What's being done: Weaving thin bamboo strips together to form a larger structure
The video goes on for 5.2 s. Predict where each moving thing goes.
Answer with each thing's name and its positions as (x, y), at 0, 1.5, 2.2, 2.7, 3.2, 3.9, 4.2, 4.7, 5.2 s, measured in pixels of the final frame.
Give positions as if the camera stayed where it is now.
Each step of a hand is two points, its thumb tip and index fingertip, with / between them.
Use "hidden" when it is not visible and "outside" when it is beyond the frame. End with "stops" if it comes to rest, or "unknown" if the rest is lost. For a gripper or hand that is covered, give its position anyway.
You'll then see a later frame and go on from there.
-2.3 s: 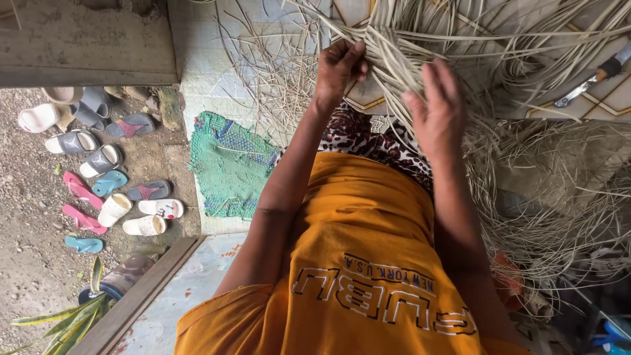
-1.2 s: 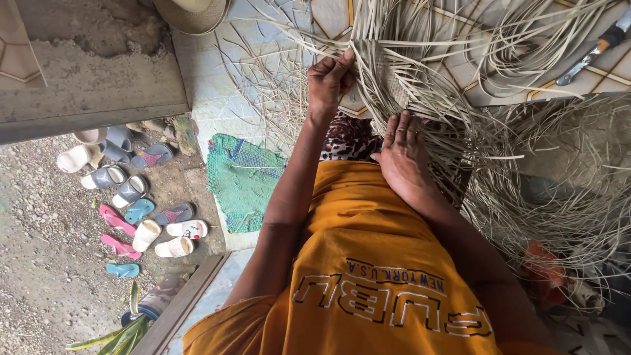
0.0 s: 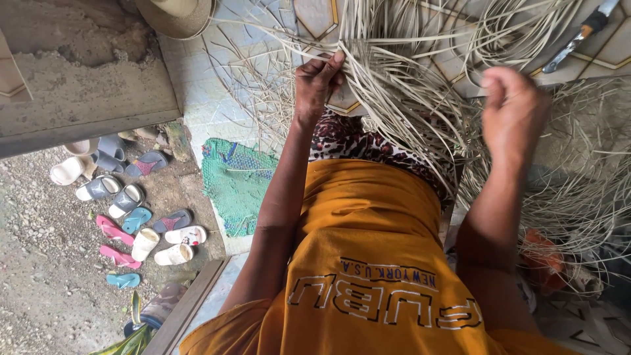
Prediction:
single thin bamboo strip: hidden (500, 87) (430, 104) (412, 121) (331, 115) (345, 116) (282, 76) (409, 83) (400, 54)
left hand: (338, 59)/(338, 71) (449, 96)/(447, 97) (350, 170)/(346, 172) (254, 178)/(257, 180) (119, 115)/(101, 111) (282, 74)/(280, 66) (135, 70)/(120, 67) (256, 126)/(259, 118) (329, 58)/(344, 49)
right hand: (494, 81)/(487, 74) (460, 95)/(455, 97) (518, 54)/(510, 48) (582, 33)/(576, 30) unknown

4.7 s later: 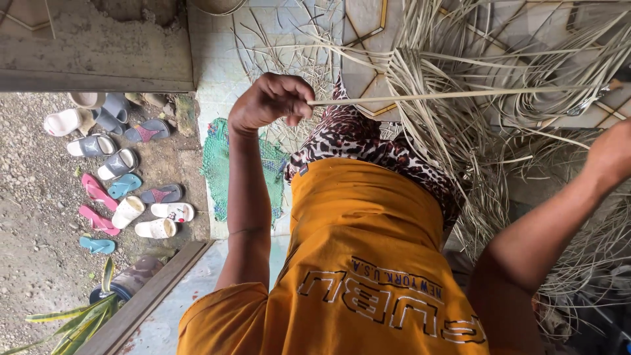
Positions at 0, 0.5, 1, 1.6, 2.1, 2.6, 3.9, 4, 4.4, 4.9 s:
partly woven bamboo strip piece: (416, 71) (416, 71) (416, 71) (405, 64) (402, 69) (400, 77) (416, 90) stops
single thin bamboo strip: (454, 95) (470, 61) (431, 56) (405, 47) (398, 55) (393, 64) hidden hidden hidden hidden
left hand: (305, 106)/(311, 98) (396, 53)/(414, 47) (405, 52)/(406, 46) (389, 39)/(382, 46) (382, 51)/(380, 57) (375, 62)/(370, 73) (399, 106)/(402, 105) (401, 107)/(404, 106) (405, 110)/(407, 110) (400, 101)/(405, 104)
right hand: (629, 122)/(622, 121) (556, 74)/(558, 57) (428, 57)/(431, 62) (420, 54)/(420, 40) (412, 58)/(414, 51) (409, 67)/(413, 63) (424, 104)/(413, 104) (418, 102)/(412, 101) (413, 101)/(418, 96) (417, 104)/(420, 100)

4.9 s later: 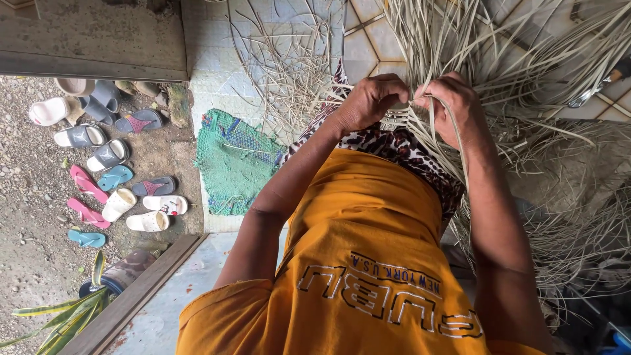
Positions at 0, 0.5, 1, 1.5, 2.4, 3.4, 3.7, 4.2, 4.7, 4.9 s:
partly woven bamboo strip piece: (416, 91) (420, 93) (419, 96) (422, 96) (424, 96) (430, 97) (431, 98) (443, 100) (437, 93) (434, 93)
left hand: (402, 97)/(407, 100) (410, 108)/(416, 107) (410, 102)/(413, 106) (413, 105)/(419, 108) (414, 106)/(418, 108) (419, 109)/(424, 103) (422, 113)/(427, 106) (432, 100)/(427, 108) (434, 95)/(434, 104) (436, 90)/(430, 102)
right hand: (419, 100)/(422, 96) (416, 101)/(422, 95) (418, 106)/(418, 104) (421, 103)/(423, 101) (432, 105)/(429, 105) (444, 104)/(435, 103) (451, 101)/(436, 102) (501, 66)/(495, 71) (446, 94)/(448, 91) (445, 101)/(445, 95)

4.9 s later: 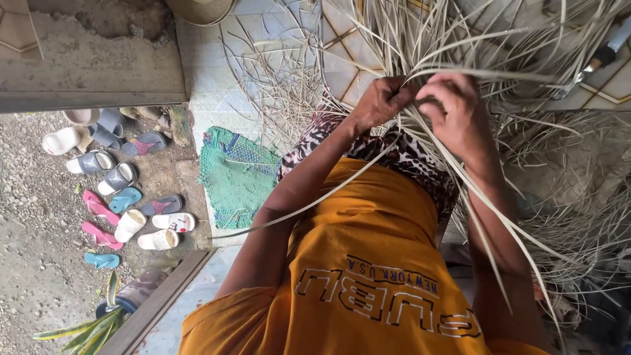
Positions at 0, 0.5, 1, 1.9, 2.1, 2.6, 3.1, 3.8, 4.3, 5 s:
partly woven bamboo strip piece: (414, 95) (405, 98) (408, 97) (428, 84) (410, 78) stops
single thin bamboo strip: hidden hidden hidden hidden hidden (485, 111) (549, 116) (482, 117) (421, 107) (393, 84)
left hand: (414, 93)/(410, 104) (375, 61)/(393, 53) (392, 88)/(384, 98) (417, 67)/(406, 67) (438, 115)/(457, 110) (466, 128)/(481, 122) (448, 137)/(444, 144) (341, 113)/(341, 123) (168, 50)/(162, 42) (364, 58)/(367, 61)
right hand: (424, 102)/(422, 97) (402, 128)/(396, 130) (404, 131)/(405, 128) (561, 79)/(550, 84) (595, 81)/(599, 75) (492, 110)/(493, 106) (528, 113)/(521, 112) (623, 117)/(613, 119) unknown

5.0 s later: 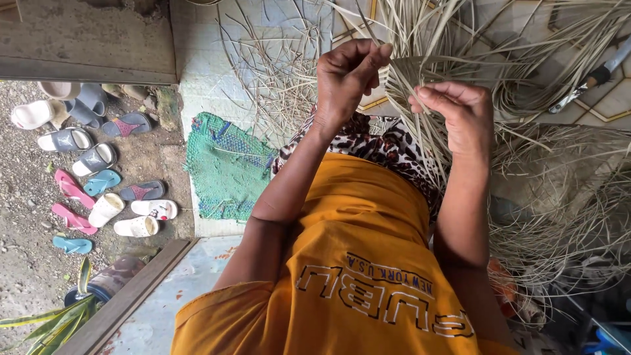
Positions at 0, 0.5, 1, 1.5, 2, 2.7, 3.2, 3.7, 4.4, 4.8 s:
partly woven bamboo strip piece: (412, 74) (412, 74) (412, 74) (412, 74) (412, 76) (408, 96) (411, 106) (403, 103) (408, 99) (410, 99)
single thin bamboo strip: (406, 84) (429, 80) (480, 99) (420, 80) (405, 62) hidden hidden hidden hidden hidden
left hand: (382, 54)/(384, 58) (315, 29)/(317, 27) (350, 83)/(352, 80) (410, 74)/(409, 69) (380, 46)/(373, 42) (391, 106)/(392, 108) (390, 113)/(393, 112) (392, 113)/(394, 113) (396, 107)/(401, 107) (401, 105)/(403, 102)
right hand: (422, 96)/(422, 86) (493, 124)/(508, 109) unknown

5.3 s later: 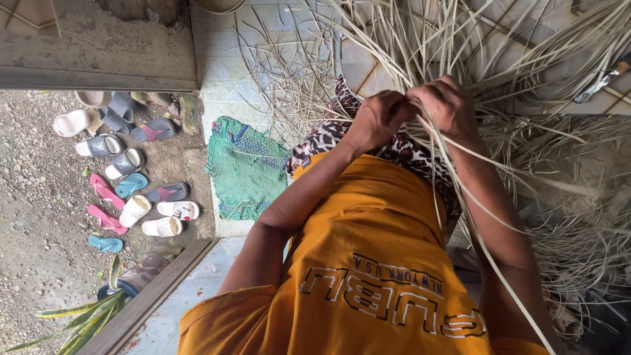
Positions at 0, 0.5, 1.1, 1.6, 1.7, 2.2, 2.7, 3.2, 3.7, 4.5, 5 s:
partly woven bamboo strip piece: (416, 97) (419, 98) (421, 97) (420, 97) (423, 97) (434, 100) (424, 94) (422, 92) (418, 92) (414, 94) (404, 92)
left hand: (409, 107)/(409, 108) (411, 104)/(415, 104) (417, 111)/(418, 107) (411, 110)/(417, 105) (415, 112)/(424, 104) (418, 105)/(416, 113) (421, 92)/(416, 104) (420, 70)/(420, 76) (390, 15)/(389, 30) (406, 80)/(398, 89) (403, 88)/(401, 88)
right hand: (417, 95)/(415, 93) (420, 99)/(421, 100) (426, 94)/(422, 84) (429, 99)/(425, 101) (429, 93)/(426, 94) outside (433, 92)/(435, 91) (403, 115)/(434, 84) (422, 107)/(436, 93) (407, 101)/(415, 87) (391, 94)/(397, 94)

